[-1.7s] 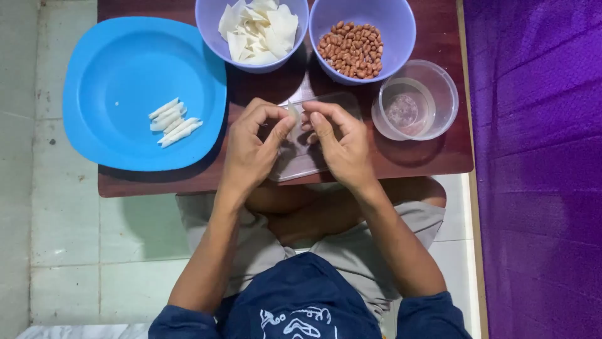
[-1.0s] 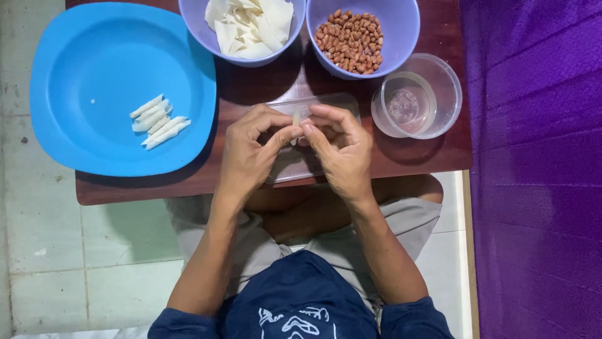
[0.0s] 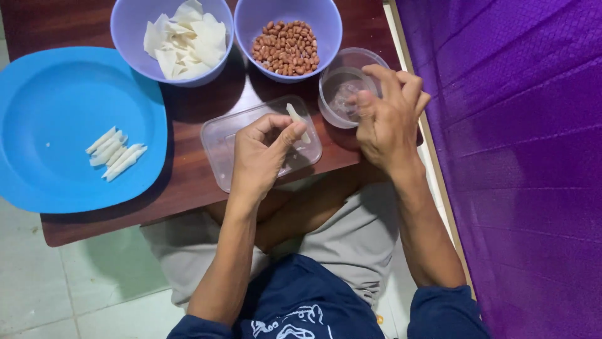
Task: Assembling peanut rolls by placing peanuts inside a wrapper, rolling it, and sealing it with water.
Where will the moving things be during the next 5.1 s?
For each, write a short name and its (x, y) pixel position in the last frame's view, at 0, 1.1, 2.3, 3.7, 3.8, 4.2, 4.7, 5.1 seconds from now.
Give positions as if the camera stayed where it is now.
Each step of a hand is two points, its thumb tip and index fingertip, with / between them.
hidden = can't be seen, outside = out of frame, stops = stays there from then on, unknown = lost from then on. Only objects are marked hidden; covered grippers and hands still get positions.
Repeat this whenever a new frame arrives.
white rolled wrapper: (298, 123) (302, 149) (293, 149) (278, 159) (278, 160) (277, 163) (274, 167) (273, 169)
left hand: (306, 123)/(302, 126) (308, 143)/(310, 152) (301, 148)/(295, 146) (292, 162)/(280, 151) (293, 162)/(280, 153) (289, 164)/(277, 157) (291, 168)/(280, 161) (290, 170)/(279, 159)
right hand: (364, 92)/(351, 106) (314, 145)/(314, 148) (313, 163)/(319, 146) (288, 170)/(298, 151) (288, 169)/(300, 150) (295, 159)/(295, 142) (283, 170)/(283, 151) (283, 169)/(278, 165)

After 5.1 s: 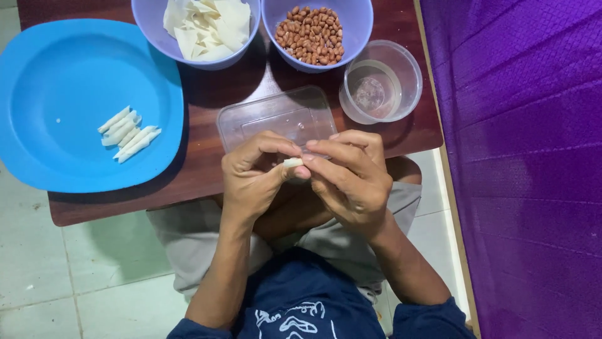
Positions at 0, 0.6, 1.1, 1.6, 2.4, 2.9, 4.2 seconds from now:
white rolled wrapper: (295, 162) (286, 171) (287, 170) (199, 157) (100, 109) (108, 116) (108, 116)
left hand: (311, 164)/(301, 152) (296, 170)/(292, 165) (296, 169)/(293, 166) (192, 164)/(183, 152) (75, 118)/(77, 102) (71, 122)/(72, 97) (163, 72)/(175, 56)
right hand: (306, 163)/(302, 158) (305, 165)/(294, 167) (298, 164)/(292, 160) (211, 152)/(207, 151) (98, 95)/(96, 102) (114, 92)/(74, 88) (232, 69)/(223, 68)

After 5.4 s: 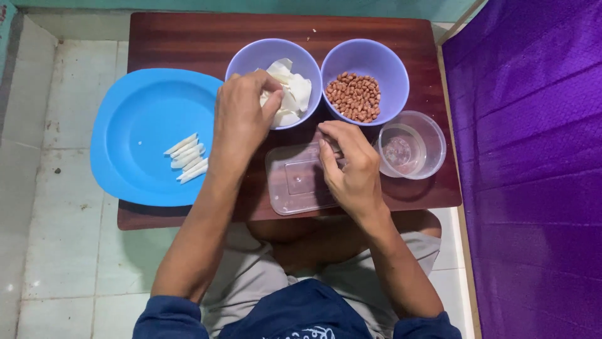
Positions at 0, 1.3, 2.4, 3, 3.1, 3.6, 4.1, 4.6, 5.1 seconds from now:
white pastry wrapper piece: hidden (319, 168) (331, 173) (321, 166) (318, 170) (318, 171) (319, 171) (317, 168) (323, 170)
left hand: (282, 94)/(279, 91) (318, 165)/(317, 157) (320, 165)/(325, 147) (321, 166)/(319, 169) (320, 164)/(316, 169) (318, 163)/(314, 160) (319, 162)/(316, 165) (312, 154)/(315, 143) (299, 176)/(303, 166)
right hand: (324, 140)/(319, 126) (326, 164)/(335, 154) (346, 165)/(345, 154) (327, 162)/(334, 142) (326, 164)/(331, 146) (328, 163)/(331, 146) (328, 161)/(331, 142) (324, 161)/(332, 140) (331, 179)/(330, 165)

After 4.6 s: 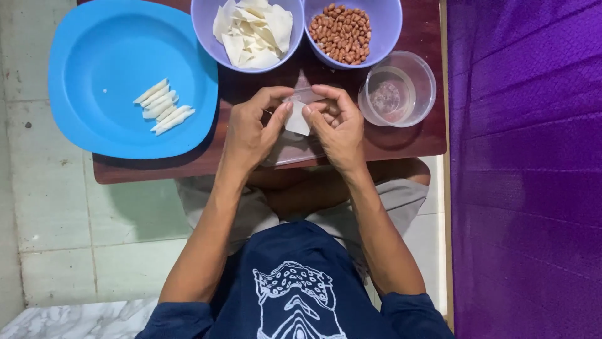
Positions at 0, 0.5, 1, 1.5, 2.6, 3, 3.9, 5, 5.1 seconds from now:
left hand: (291, 102)/(294, 90) (279, 127)/(283, 116) (299, 129)/(293, 128) (286, 121)/(289, 119) (288, 123)/(288, 118) (282, 121)/(288, 115) (294, 126)/(286, 113) (321, 61)/(329, 46) (319, 61)/(327, 50)
right hand: (306, 110)/(315, 86) (313, 129)/(311, 114) (321, 120)/(318, 109) (311, 130)/(310, 113) (322, 126)/(326, 109) (323, 123)/(318, 105) (317, 118)/(317, 118) (326, 55)/(320, 27) (334, 41)/(332, 36)

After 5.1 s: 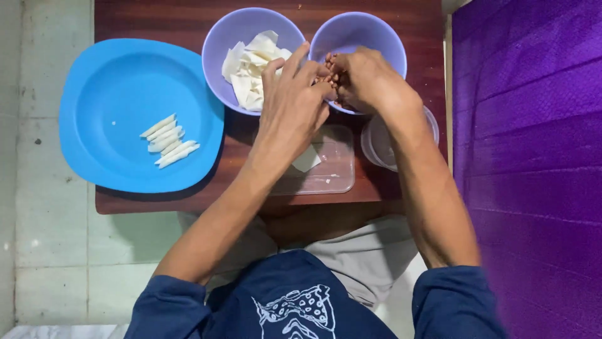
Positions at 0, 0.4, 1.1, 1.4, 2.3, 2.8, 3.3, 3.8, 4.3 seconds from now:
left hand: (323, 104)/(330, 95) (323, 104)/(332, 97) (319, 108)/(333, 91) (301, 166)/(308, 159) (298, 171)/(295, 172) (299, 172)/(296, 171) (294, 168)/(296, 166) (298, 169)/(297, 167) (299, 167)/(294, 166)
right hand: (338, 84)/(337, 78) (396, 63)/(375, 55) (355, 78)/(362, 84) (336, 160)/(323, 148) (302, 175)/(301, 166) (305, 169)/(302, 167) (304, 173)/(302, 171) (304, 170)/(301, 165) (305, 168)/(304, 165)

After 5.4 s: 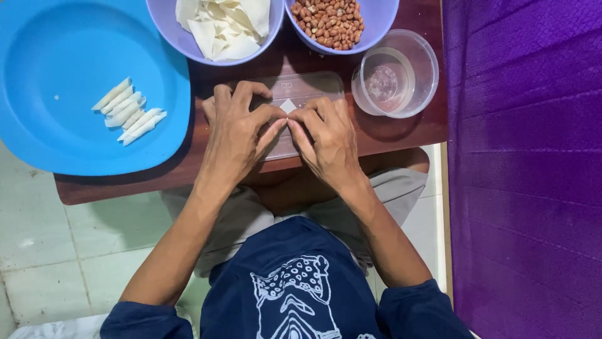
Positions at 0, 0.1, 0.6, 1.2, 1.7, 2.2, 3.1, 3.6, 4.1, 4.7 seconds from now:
white pastry wrapper piece: (288, 109) (288, 109) (289, 107) (288, 106) (288, 104) (289, 110) (296, 130) (337, 121) stops
left hand: (285, 121)/(280, 121) (285, 120)/(279, 120) (285, 118)/(281, 115) (284, 115)/(279, 112) (282, 113)/(279, 111) (253, 113)/(265, 97) (295, 134)/(298, 128) (337, 123)/(335, 132) stops
right hand: (291, 121)/(290, 118) (292, 120)/(290, 118) (292, 118)/(290, 117) (292, 113)/(290, 111) (291, 111)/(291, 110) (296, 114)/(293, 114) (310, 123)/(292, 137) (425, 96)/(394, 92) (425, 87)/(390, 99) (391, 128)/(396, 120)

